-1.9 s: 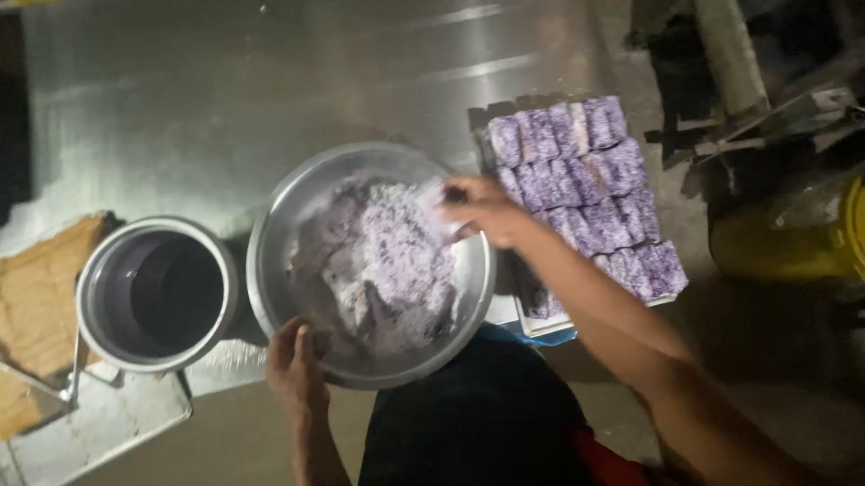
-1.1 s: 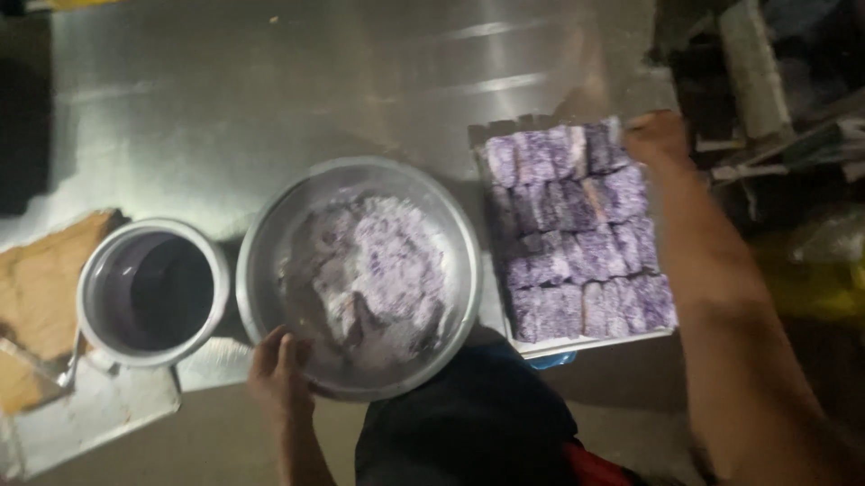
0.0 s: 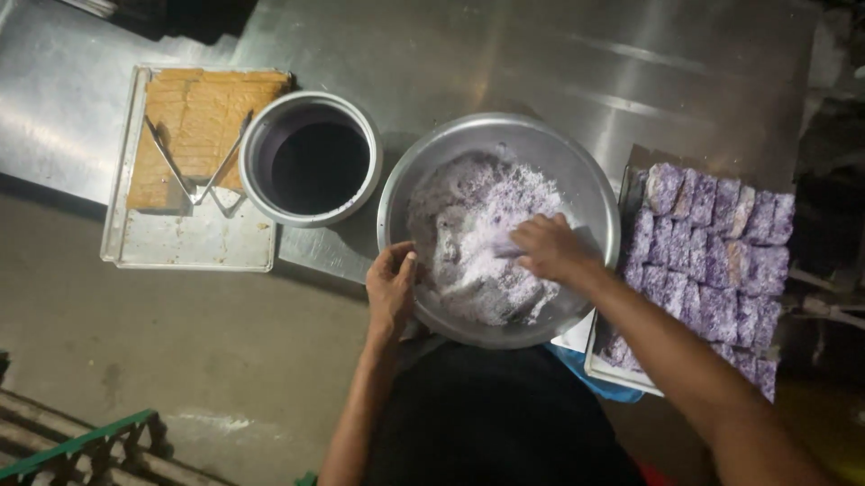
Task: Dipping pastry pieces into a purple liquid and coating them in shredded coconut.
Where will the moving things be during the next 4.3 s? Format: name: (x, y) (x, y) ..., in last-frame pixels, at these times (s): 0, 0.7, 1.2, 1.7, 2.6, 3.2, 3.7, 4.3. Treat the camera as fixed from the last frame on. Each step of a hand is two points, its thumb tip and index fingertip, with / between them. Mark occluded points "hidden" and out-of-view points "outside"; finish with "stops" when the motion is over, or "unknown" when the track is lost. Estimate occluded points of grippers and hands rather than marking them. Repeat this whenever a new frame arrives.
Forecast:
purple coconut-coated pastry: (511, 246) (595, 217) (655, 224) stops
purple coconut-coated pastry: hidden hidden hidden hidden (477, 253) (673, 222) (669, 239) hidden
right hand: (516, 266)/(509, 242) (585, 235)/(591, 218) (650, 227)/(666, 217) (641, 223)/(669, 214) (487, 255)/(476, 240) (664, 223)/(667, 210) (668, 239)/(686, 234) (646, 217)/(655, 203)

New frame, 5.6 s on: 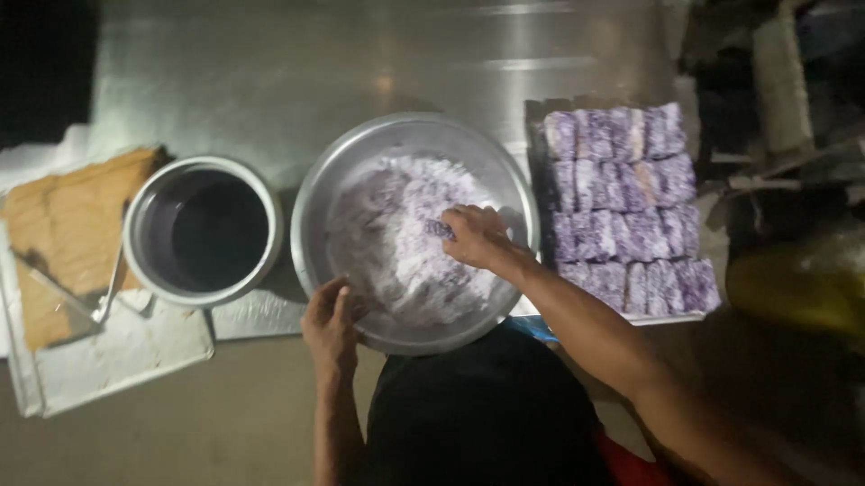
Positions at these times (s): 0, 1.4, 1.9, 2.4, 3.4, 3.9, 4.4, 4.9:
purple coconut-coated pastry: (443, 229) (617, 189) stops
left hand: (346, 288)/(347, 281) (338, 282)/(338, 275) (314, 321)/(316, 312) (374, 254)/(370, 239) (400, 218)/(379, 175) (363, 286)/(356, 264) (335, 302)/(329, 289) (361, 293)/(355, 276)
right hand: (448, 242)/(449, 224) (410, 289)/(391, 286) (441, 273)/(413, 240) (446, 229)/(433, 216) (411, 232)/(403, 241) (497, 217)/(485, 214) (487, 241)/(477, 229) (626, 167)/(616, 158)

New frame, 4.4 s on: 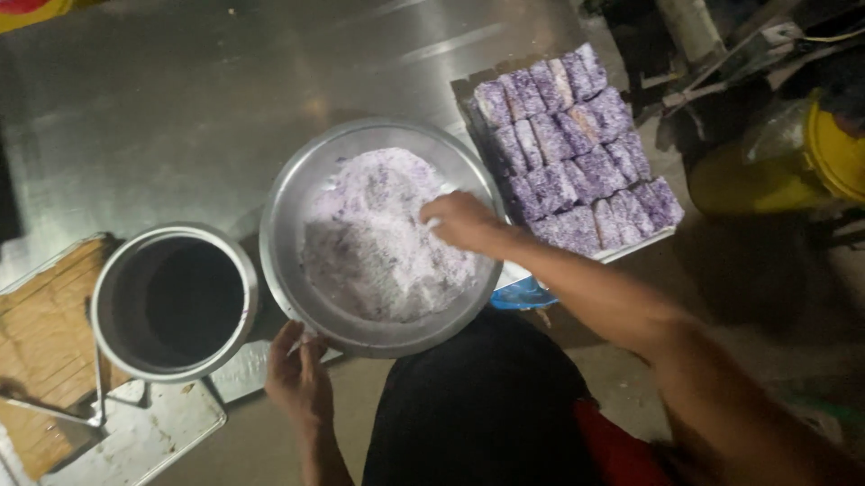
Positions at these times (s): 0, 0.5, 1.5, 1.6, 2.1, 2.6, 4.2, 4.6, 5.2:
left hand: (304, 335)/(295, 325) (326, 317)/(316, 303) (333, 308)/(327, 294) (334, 307)/(327, 293) (336, 307)/(330, 292) (327, 318)/(318, 308) (281, 377)/(270, 367) (214, 433)/(208, 420) outside
right hand: (436, 230)/(424, 221) (541, 124)/(530, 119) (550, 178)/(543, 175) (547, 203)/(545, 198) (624, 164)/(622, 155) (560, 57)/(559, 51) unknown

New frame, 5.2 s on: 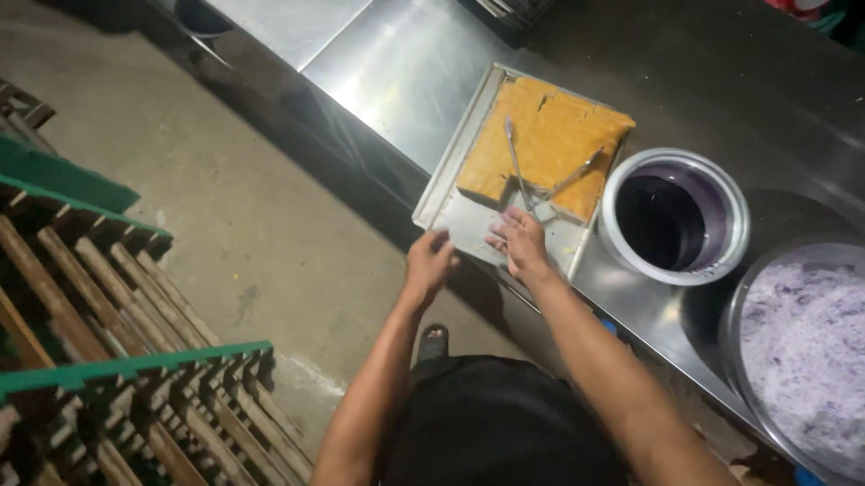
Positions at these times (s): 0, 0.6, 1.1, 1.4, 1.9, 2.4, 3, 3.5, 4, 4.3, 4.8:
metal tongs: (541, 185) (541, 185) (541, 185) (541, 185) (541, 185) (577, 201) (591, 189) (573, 207) (544, 227) (535, 232) (535, 234)
oblong pastry slice: (480, 193) (494, 194) (497, 193) (506, 191) (515, 186) (511, 237) (514, 235) (485, 213) (485, 213) (485, 213) (492, 222)
left hand: (453, 244)/(451, 232) (479, 192)/(473, 185) (474, 201)/(468, 188) (492, 220)/(487, 193) (497, 213)/(504, 209) (497, 238)/(497, 235) (519, 227)/(520, 222) (564, 220)/(555, 189) (551, 248)/(557, 238) (454, 282)/(453, 270) (474, 261)/(472, 261)
right hand: (497, 225)/(507, 209) (497, 215)/(510, 200) (521, 200)/(534, 186) (534, 188)/(536, 160) (543, 182)/(542, 163) (580, 210)/(595, 195) (574, 211)/(585, 214) (571, 265)/(569, 258) (558, 268)/(565, 241) (551, 255)/(564, 238) (541, 245)/(552, 240)

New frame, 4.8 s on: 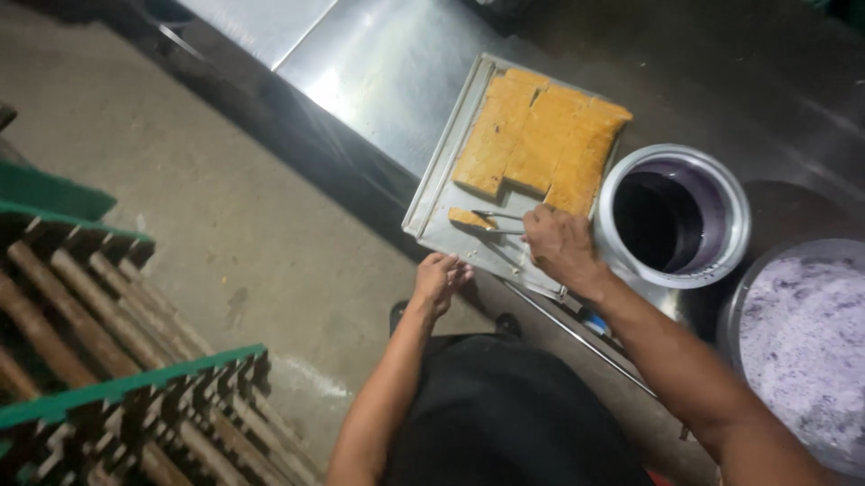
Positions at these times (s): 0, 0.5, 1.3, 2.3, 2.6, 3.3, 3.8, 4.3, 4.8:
metal tongs: (514, 224) (533, 217) (712, 218) (716, 249) (710, 258) (699, 266) (697, 268) (696, 276) (705, 275)
oblong pastry slice: (472, 220) (476, 203) (664, 186) (655, 225) (658, 233) (655, 248) (652, 243) (649, 238) (667, 237)
small round metal pot: (673, 216) (673, 216) (673, 216) (691, 225) (688, 234) (697, 239) (697, 244) (698, 233) (706, 233)
left hand: (454, 258)/(452, 257) (442, 256)/(443, 256) (437, 260)/(435, 262) (588, 257)/(580, 259) (586, 265)/(573, 265) (590, 269)/(583, 267) (593, 272)/(586, 270) (589, 260)/(591, 242) (597, 259)/(598, 238)
right hand: (522, 236)/(533, 229) (543, 242)/(553, 226) (703, 249)/(718, 247) (701, 282)/(716, 275) (697, 292)/(713, 287) (685, 302)/(701, 302) (684, 301)/(699, 301) (680, 314)/(692, 311) (688, 322)/(691, 318)

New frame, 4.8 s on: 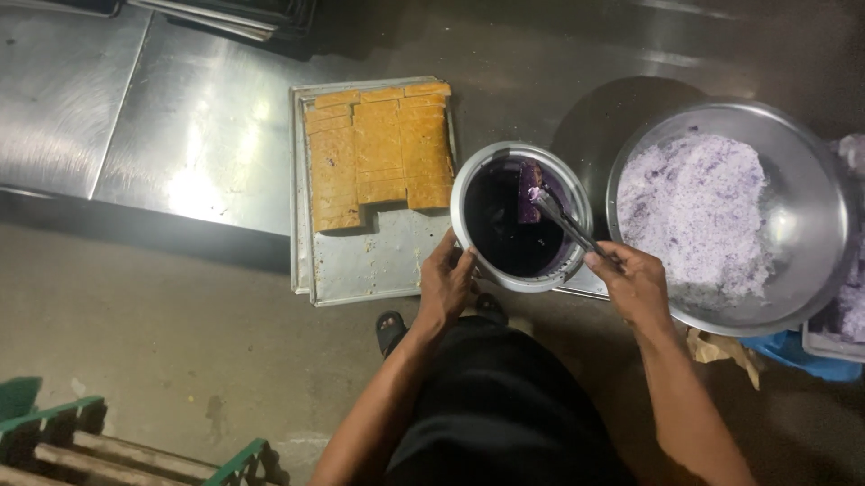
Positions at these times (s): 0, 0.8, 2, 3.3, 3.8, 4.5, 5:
metal tongs: (568, 224) (569, 240) (609, 230) (346, 208) (347, 205) (345, 208) (430, 167)
oblong pastry slice: (530, 192) (526, 206) (583, 189) (707, 174) stops
oblong pastry slice: (337, 223) (337, 223) (337, 223) (337, 223) (337, 223) (334, 211) (373, 169)
small round metal pot: (520, 216) (519, 211) (523, 209) (516, 193) (522, 194) (533, 193) (522, 205)
left hand: (474, 247)/(469, 222) (468, 238)/(471, 216) (474, 237)/(474, 215) (463, 240)/(471, 241) (468, 236)/(469, 227) (483, 244)/(478, 228) (476, 235)/(476, 220)
right hand: (586, 258)/(590, 249) (578, 268)/(594, 255) (627, 270)/(626, 263) (378, 211)/(381, 198) (376, 197)/(378, 194) (372, 205)/(377, 200) (469, 184)/(476, 164)

